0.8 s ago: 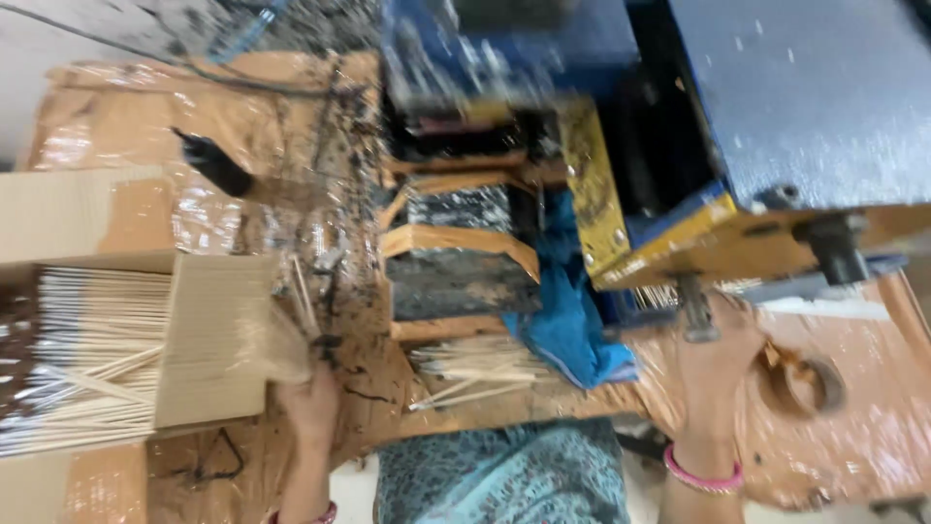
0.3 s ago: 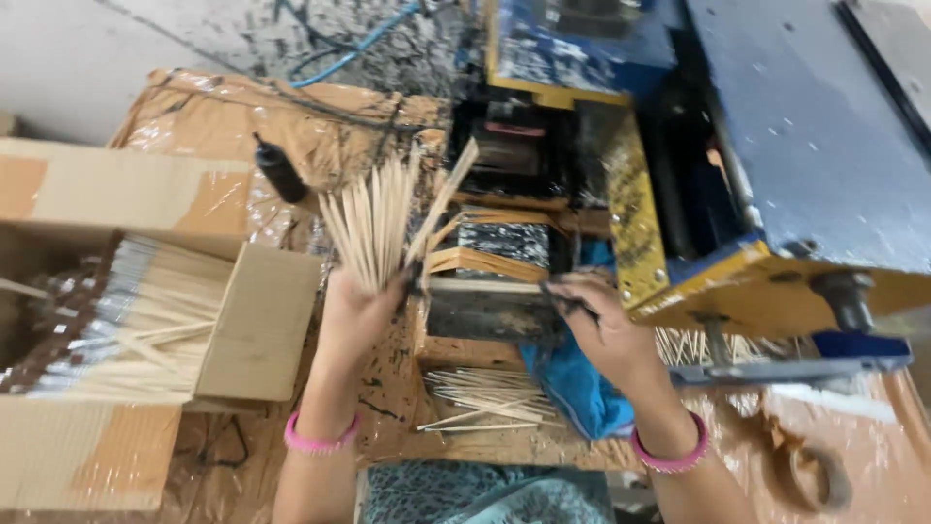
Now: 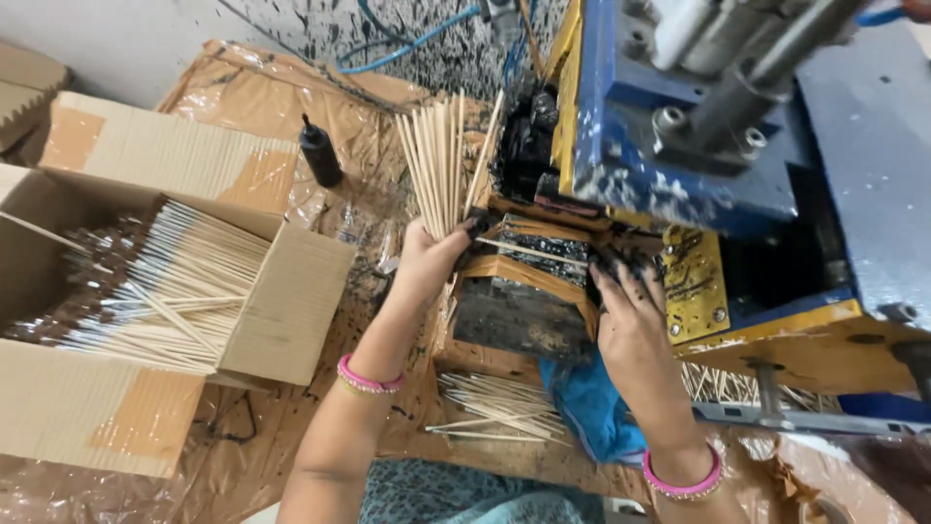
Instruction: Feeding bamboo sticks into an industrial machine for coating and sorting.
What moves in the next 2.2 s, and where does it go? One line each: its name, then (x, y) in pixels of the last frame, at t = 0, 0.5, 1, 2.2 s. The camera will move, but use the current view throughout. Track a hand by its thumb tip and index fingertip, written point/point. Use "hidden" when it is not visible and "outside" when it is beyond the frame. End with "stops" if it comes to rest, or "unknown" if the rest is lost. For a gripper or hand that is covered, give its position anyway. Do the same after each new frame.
bundle of bamboo sticks: (441, 175) (414, 182) (496, 352) (414, 221)
single bamboo stick: hidden hidden (580, 371) (527, 279)
left hand: (463, 232)/(469, 226) (443, 240)/(451, 231) (462, 364)/(468, 361) (453, 269)/(461, 271)
right hand: (610, 305)/(594, 263) (621, 302)/(616, 289) (624, 388)/(634, 359) (608, 313)/(602, 293)

